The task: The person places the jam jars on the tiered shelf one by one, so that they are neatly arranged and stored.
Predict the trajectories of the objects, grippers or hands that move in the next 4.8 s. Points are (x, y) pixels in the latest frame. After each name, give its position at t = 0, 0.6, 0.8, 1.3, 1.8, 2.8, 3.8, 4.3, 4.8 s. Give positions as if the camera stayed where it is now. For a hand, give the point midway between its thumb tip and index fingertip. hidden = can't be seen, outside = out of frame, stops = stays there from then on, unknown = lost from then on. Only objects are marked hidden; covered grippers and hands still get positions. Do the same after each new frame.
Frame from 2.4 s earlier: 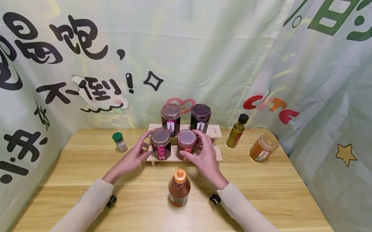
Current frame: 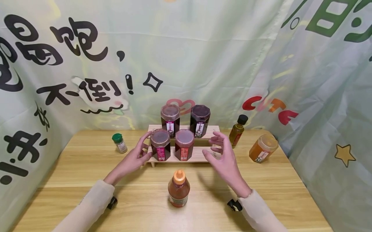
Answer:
yellow-orange jam jar: (263, 148) (263, 148) (263, 148) (263, 148) (263, 148) (263, 149) (255, 155) (247, 155) (235, 152)
right hand: (211, 142) (242, 140) (251, 140) (273, 142) (279, 143) (273, 146) (263, 151) (254, 152) (242, 149)

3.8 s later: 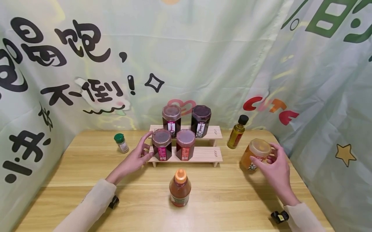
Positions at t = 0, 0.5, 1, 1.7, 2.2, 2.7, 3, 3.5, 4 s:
yellow-orange jam jar: (256, 155) (247, 154) (235, 151) (219, 148) (215, 146) (213, 145) stops
right hand: (264, 151) (254, 152) (243, 149) (225, 145) (220, 145) (218, 143) stops

